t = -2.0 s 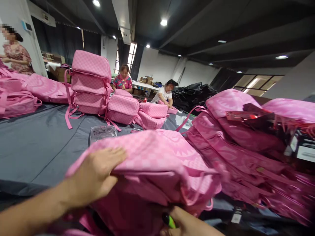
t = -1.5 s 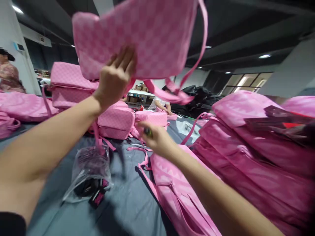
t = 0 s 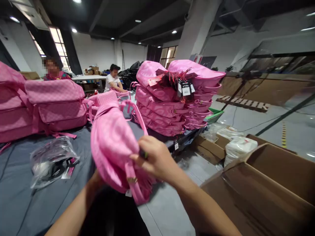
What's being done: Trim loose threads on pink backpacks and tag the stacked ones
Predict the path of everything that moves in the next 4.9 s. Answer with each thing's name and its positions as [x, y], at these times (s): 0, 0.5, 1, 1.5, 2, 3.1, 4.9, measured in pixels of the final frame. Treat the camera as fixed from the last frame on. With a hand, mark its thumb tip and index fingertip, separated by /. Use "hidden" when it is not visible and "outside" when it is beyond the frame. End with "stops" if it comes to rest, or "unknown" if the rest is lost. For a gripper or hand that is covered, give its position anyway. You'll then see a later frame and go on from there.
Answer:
pink checkered backpack: [118, 151] [123, 173] [120, 173] [90, 200] [96, 188] [94, 173] [79, 228]
green thread trimmer: [143, 154] [122, 174] [146, 154] [130, 180] [131, 178] [133, 171] [115, 185]
right hand: [133, 156]/[141, 157] [124, 176]/[121, 171] [140, 157]/[143, 155] [125, 183]/[129, 181] [127, 180]/[130, 178] [123, 169]/[125, 173] [109, 186]/[104, 175]

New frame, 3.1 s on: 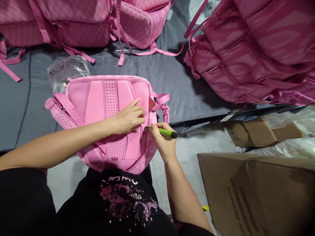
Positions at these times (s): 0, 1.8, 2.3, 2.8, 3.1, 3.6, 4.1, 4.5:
pink checkered backpack: [112, 123] [119, 138] [119, 132] [122, 138] [131, 147] [129, 146] [130, 143] [130, 142]
green thread trimmer: [165, 132] [138, 142] [136, 131] [135, 122] [134, 117] [128, 112] [125, 106] [126, 108]
left hand: [139, 127]/[139, 124] [112, 136]/[111, 131] [107, 115]/[110, 93] [108, 116]/[118, 94] [112, 120]/[117, 96] [114, 123]/[125, 96] [115, 119]/[124, 95] [117, 117]/[124, 94]
right hand: [151, 124]/[151, 129] [130, 139]/[126, 126] unknown

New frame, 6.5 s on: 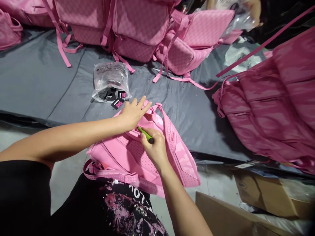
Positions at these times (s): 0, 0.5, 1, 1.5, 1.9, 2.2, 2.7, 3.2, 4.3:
pink checkered backpack: [143, 152] [146, 153] [150, 153] [149, 150] [144, 149] [142, 149] [128, 144] [127, 125] [128, 159]
green thread trimmer: [146, 135] [146, 135] [144, 133] [141, 131] [139, 129] [138, 129] [135, 89] [121, 94] [138, 130]
small black and pink label: [117, 104] [117, 104] [117, 104] [117, 104] [117, 104] [117, 104] [117, 104] hidden [129, 128]
left hand: [136, 121]/[150, 103] [131, 119]/[151, 106] [125, 121]/[142, 99] [125, 119]/[142, 99] [126, 119]/[141, 100] [126, 119]/[141, 100] [120, 124]/[137, 104] [113, 121]/[129, 100] [115, 135]/[110, 112]
right hand: [142, 133]/[140, 130] [143, 135]/[140, 129] [139, 132]/[137, 127] [136, 129]/[133, 125] [134, 128]/[131, 124] [133, 126]/[131, 123] [132, 91]/[129, 93] [117, 93]/[119, 95] [138, 132]/[133, 130]

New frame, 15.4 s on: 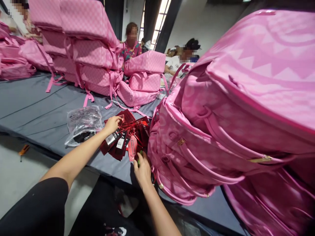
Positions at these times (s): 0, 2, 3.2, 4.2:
left hand: [119, 121]/[122, 120] [162, 172]/[167, 175] [168, 186]/[172, 180] [158, 169]/[160, 170]
right hand: [137, 160]/[138, 153] [182, 179]/[183, 188] [194, 192]/[194, 190] [179, 185]/[172, 174]

